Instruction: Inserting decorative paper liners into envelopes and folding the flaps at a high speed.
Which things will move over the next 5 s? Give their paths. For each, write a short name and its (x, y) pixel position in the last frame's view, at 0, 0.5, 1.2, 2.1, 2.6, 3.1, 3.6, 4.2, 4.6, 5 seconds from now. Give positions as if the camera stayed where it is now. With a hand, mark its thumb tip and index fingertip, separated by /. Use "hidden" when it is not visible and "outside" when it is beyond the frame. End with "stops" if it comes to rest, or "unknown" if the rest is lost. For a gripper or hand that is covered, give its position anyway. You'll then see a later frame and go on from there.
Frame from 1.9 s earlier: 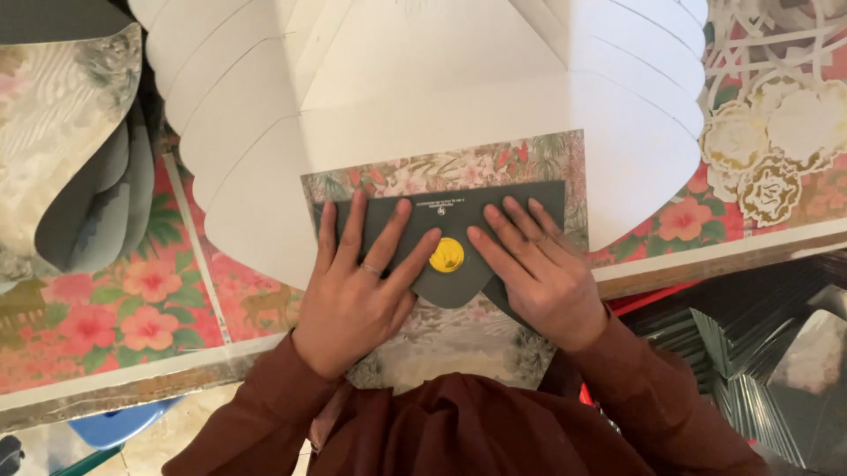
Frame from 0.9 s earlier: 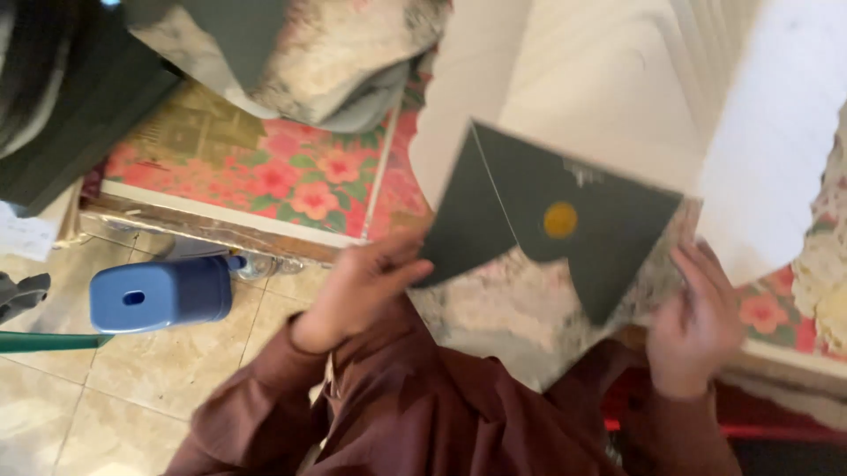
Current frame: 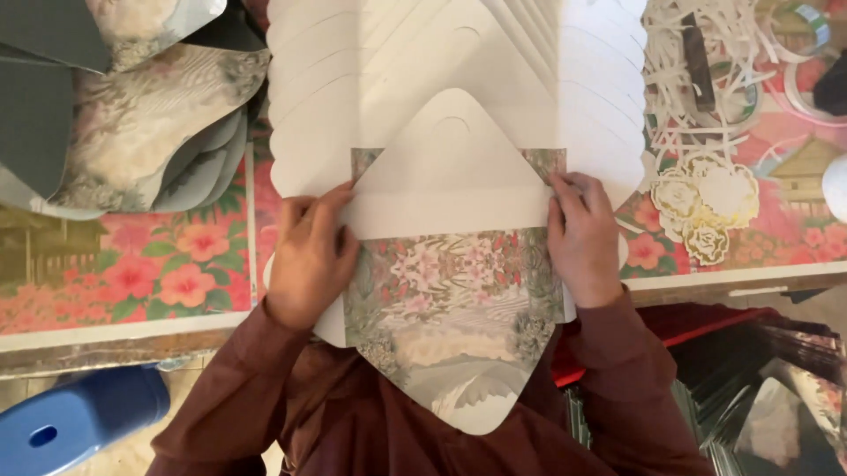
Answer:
dark green envelope with floral liner: (457, 264) (448, 264) (448, 269) (456, 266) (453, 286) (458, 289) (436, 236) (111, 114) stops
dark green envelope with floral liner: (529, 156) (529, 156) (529, 156) (529, 156) (529, 156) (529, 156) (529, 156) (462, 237) (453, 261) (453, 262)
left hand: (343, 234)/(348, 193) (344, 218)/(351, 218) (340, 256)/(348, 215) (360, 242)/(357, 169) (427, 258)/(462, 215) (430, 320)/(452, 277) (309, 291)/(310, 249) (349, 226)/(358, 186) (348, 227)/(354, 195) (351, 209)/(358, 210)
right hand: (553, 198)/(552, 178) (558, 217)/(547, 197) (531, 240)/(532, 212) (528, 234)/(541, 163) (494, 240)/(467, 220) (489, 263)/(465, 222) (565, 236)/(562, 210) (487, 378)/(466, 368) (552, 197)/(555, 175) (562, 209)/(551, 192)

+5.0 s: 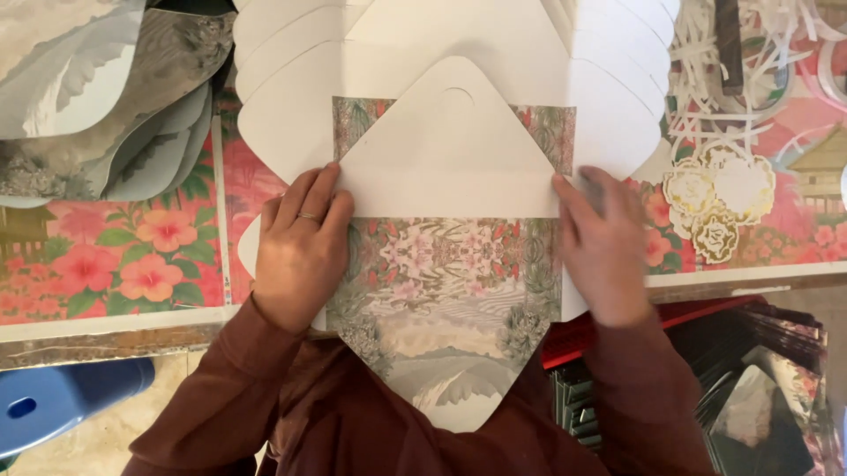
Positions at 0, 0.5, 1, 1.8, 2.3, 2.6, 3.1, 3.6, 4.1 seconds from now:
dark green envelope with floral liner: (446, 251) (439, 251) (447, 246) (452, 269) (456, 273) (455, 266) (452, 271) (294, 191) (54, 69)
dark green envelope with floral liner: (529, 122) (529, 122) (529, 122) (529, 122) (529, 122) (529, 122) (529, 122) (448, 150) (439, 271)
left hand: (334, 200)/(342, 201) (288, 213)/(275, 198) (356, 240)/(346, 190) (358, 218)/(382, 184) (420, 235)/(454, 199) (425, 277)/(451, 220) (340, 319)/(340, 280) unknown
right hand: (568, 202)/(557, 183) (548, 229)/(547, 200) (542, 227)/(534, 211) (540, 218)/(526, 185) (513, 224)/(488, 199) (504, 256)/(489, 203) (543, 243)/(556, 202) (487, 294)/(455, 270) (513, 336)/(497, 301)

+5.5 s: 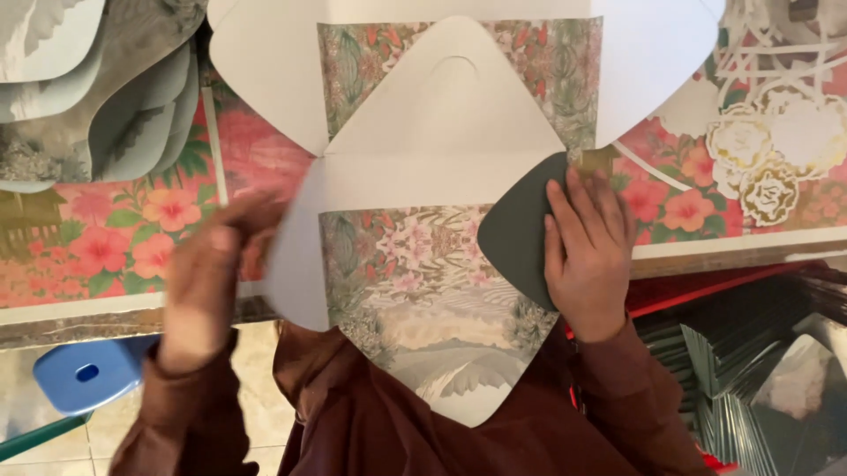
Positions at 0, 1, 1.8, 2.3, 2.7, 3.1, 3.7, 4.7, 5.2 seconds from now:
dark green envelope with floral liner: (439, 241) (451, 248) (451, 256) (451, 250) outside (61, 21) stops
dark green envelope with floral liner: (516, 53) (516, 53) (516, 53) (516, 53) (516, 53) (453, 122) (445, 241) (439, 238) (433, 250)
left hand: (247, 232)/(275, 194) (339, 224)/(333, 149) (388, 216)/(422, 172) (338, 275)/(320, 211) outside outside (328, 206)/(335, 172) (316, 190)/(333, 195) (325, 255)/(327, 213)
right hand: (552, 214)/(551, 184) (534, 210)/(561, 136) (531, 218)/(496, 191) (508, 252)/(483, 235) (558, 226)/(535, 190) (532, 247)/(487, 250) (562, 178)/(562, 152) (637, 220)/(648, 193) (546, 228)/(544, 202)

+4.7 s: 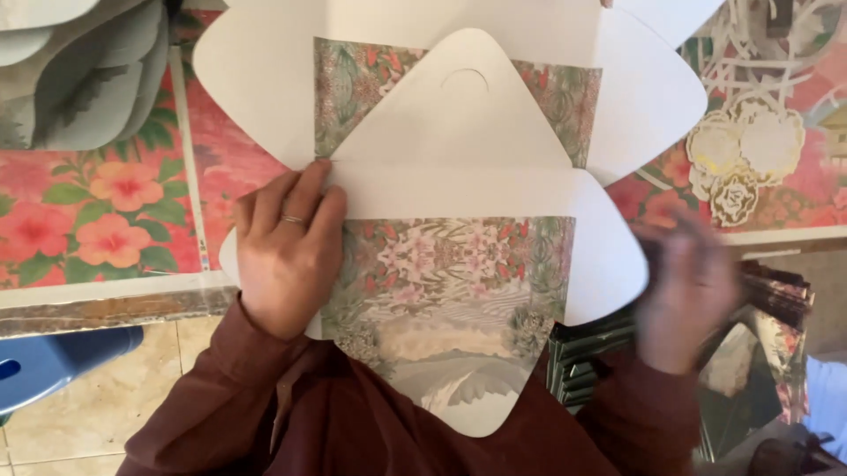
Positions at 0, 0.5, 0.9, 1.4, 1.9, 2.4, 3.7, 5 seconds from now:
dark green envelope with floral liner: (453, 249) (446, 257) (459, 254) (457, 265) (453, 276) (455, 263) outside outside
dark green envelope with floral liner: (529, 79) (529, 79) (529, 79) (529, 79) (529, 79) (529, 79) (444, 300) (463, 253)
left hand: (318, 193)/(337, 199) (332, 271)/(337, 224) (355, 245)/(346, 200) (353, 226)/(379, 177) (378, 223)/(426, 190) (337, 317)/(319, 249) unknown
right hand: (656, 236)/(668, 208) (561, 238)/(562, 211) (559, 230)/(554, 216) (566, 218)/(573, 176) (533, 267)/(496, 252) (521, 276)/(529, 252) (487, 379)/(461, 373) (664, 188)/(661, 168)

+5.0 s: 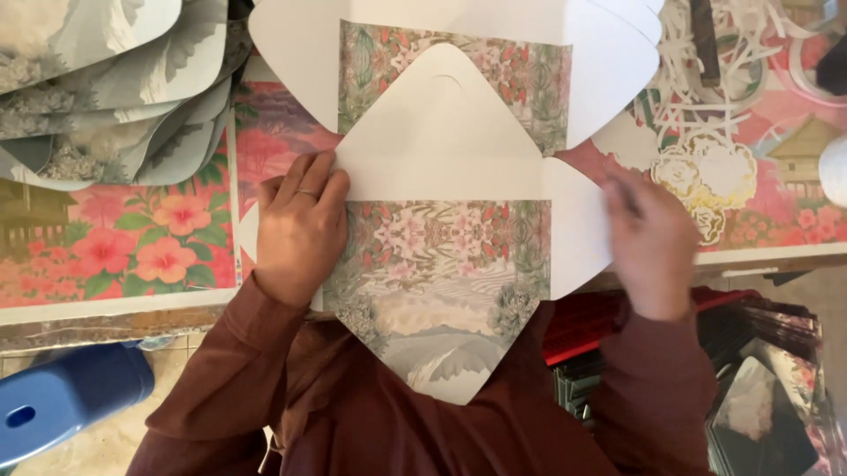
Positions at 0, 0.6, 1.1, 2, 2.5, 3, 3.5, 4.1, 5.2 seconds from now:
dark green envelope with floral liner: (443, 231) (433, 225) (449, 225) (442, 248) (439, 251) (392, 152) (275, 132) (72, 98) (72, 98)
dark green envelope with floral liner: (496, 63) (496, 63) (496, 63) (496, 63) (496, 63) (496, 63) (441, 112) (445, 226) (446, 226)
left hand: (332, 182)/(340, 179) (324, 222)/(325, 174) (359, 211)/(344, 161) (363, 199)/(392, 142) (390, 255)/(424, 225) (233, 218)/(236, 182) unknown
right hand: (610, 189)/(606, 175) (528, 200)/(525, 173) (523, 203)/(517, 177) (521, 189)/(504, 153) (474, 251)/(448, 225) (538, 226)/(550, 195) (507, 236)/(494, 224) (545, 191)/(547, 166) (550, 224)/(565, 187)

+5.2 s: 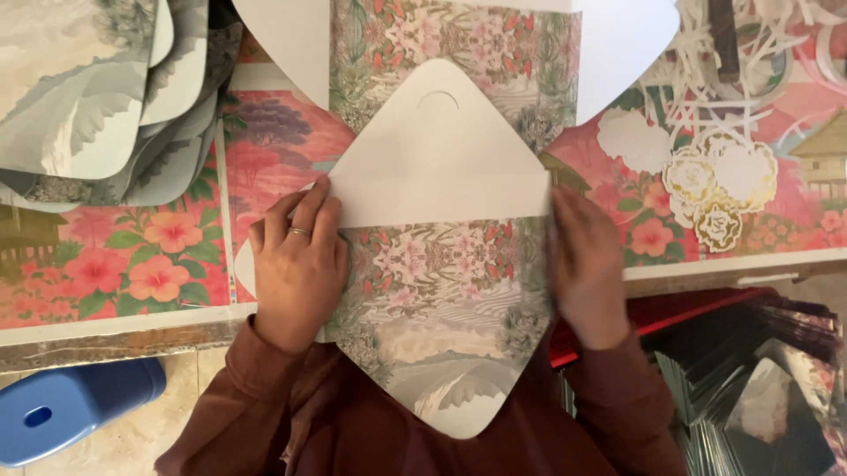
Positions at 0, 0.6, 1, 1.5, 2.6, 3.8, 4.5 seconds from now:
dark green envelope with floral liner: (443, 254) (425, 249) (419, 250) (436, 247) (443, 259) hidden outside
dark green envelope with floral liner: (454, 33) (454, 33) (454, 33) (454, 33) (454, 33) (436, 30) (420, 272)
left hand: (325, 233)/(334, 205) (350, 257)/(324, 205) (342, 248)/(330, 206) (337, 235)/(337, 209) (360, 220)/(384, 186) unknown
right hand: (556, 238)/(571, 198) (530, 226)/(522, 202) (527, 217)/(523, 199) (524, 217)/(529, 203) (520, 245)/(492, 223) (516, 171)/(488, 150) (510, 258)/(502, 239)

